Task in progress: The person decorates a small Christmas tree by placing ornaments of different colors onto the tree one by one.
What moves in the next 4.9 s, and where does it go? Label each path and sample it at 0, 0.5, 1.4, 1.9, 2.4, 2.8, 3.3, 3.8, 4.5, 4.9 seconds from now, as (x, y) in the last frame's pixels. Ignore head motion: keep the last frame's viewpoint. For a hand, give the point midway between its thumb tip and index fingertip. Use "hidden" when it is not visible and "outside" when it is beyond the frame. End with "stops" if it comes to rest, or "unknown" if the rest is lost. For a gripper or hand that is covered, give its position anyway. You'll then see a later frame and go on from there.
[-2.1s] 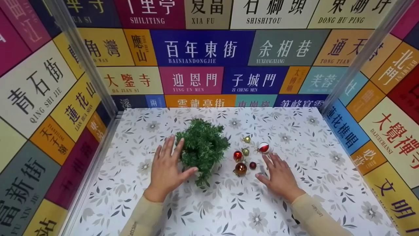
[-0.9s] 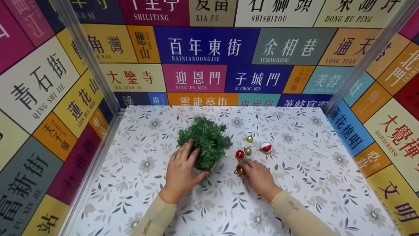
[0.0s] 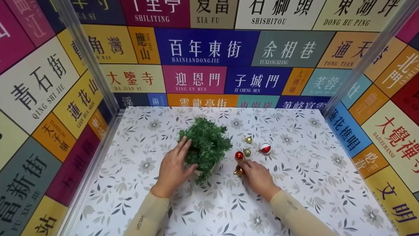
large copper-gold ball ornament: (240, 170) (240, 170) (240, 169) (238, 169) (230, 169) (224, 170) (219, 172) (218, 174) (211, 182) (210, 184)
left hand: (198, 150) (198, 150) (198, 150) (198, 149) (198, 151) (199, 153) (212, 170) stops
right hand: (244, 165) (245, 165) (244, 165) (242, 166) (235, 167) (229, 167) (225, 169) (223, 171) (221, 174) (213, 174)

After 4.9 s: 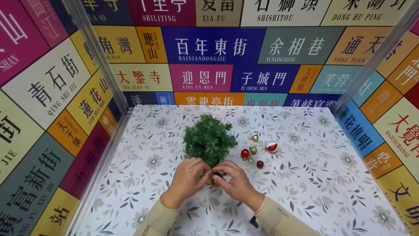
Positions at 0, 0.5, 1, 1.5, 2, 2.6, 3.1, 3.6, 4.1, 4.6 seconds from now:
large copper-gold ball ornament: (214, 180) (210, 186) (207, 175) (204, 170) (204, 167) (206, 173) (206, 174) (205, 176) stops
left hand: (214, 168) (214, 169) (211, 162) (210, 156) (211, 154) (211, 157) (211, 157) (211, 155) (209, 149) (208, 150)
right hand: (218, 170) (216, 172) (221, 164) (221, 160) (222, 158) (221, 161) (222, 161) (223, 160) (236, 162) (265, 158)

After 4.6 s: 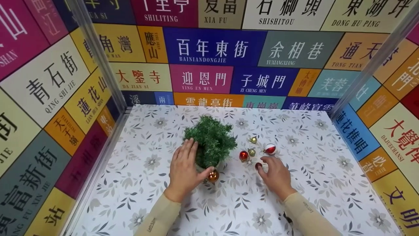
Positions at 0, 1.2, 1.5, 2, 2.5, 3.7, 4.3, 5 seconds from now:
small dark red ball ornament: (258, 166) (258, 166) (258, 166) (258, 166) (258, 166) (258, 165) (258, 164) (243, 162)
right hand: (263, 160) (261, 163) (261, 163) (261, 163) (261, 163) (261, 163) (260, 162) (246, 160)

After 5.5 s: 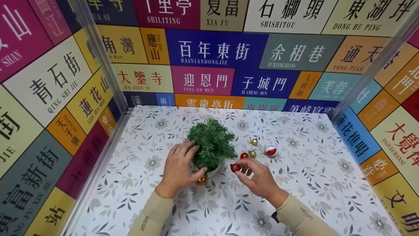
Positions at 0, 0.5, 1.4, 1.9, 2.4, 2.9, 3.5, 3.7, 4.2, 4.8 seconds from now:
small dark red ball ornament: (234, 168) (228, 167) (223, 172) hidden hidden hidden (216, 171) stops
left hand: (206, 153) (214, 159) (216, 163) (218, 162) (220, 162) (218, 161) (216, 156) stops
right hand: (240, 166) (233, 165) (229, 168) (225, 170) (222, 167) (221, 167) (224, 160) (225, 158) stops

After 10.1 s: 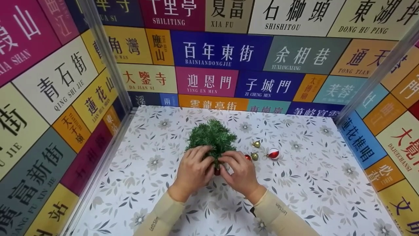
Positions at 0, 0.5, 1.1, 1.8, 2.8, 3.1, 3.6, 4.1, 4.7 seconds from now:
left hand: (217, 157) (218, 156) (219, 152) (219, 152) (218, 152) (218, 152) (215, 152) (213, 152) (208, 151)
right hand: (224, 159) (227, 158) (234, 158) (245, 160) (275, 154) (278, 150) stops

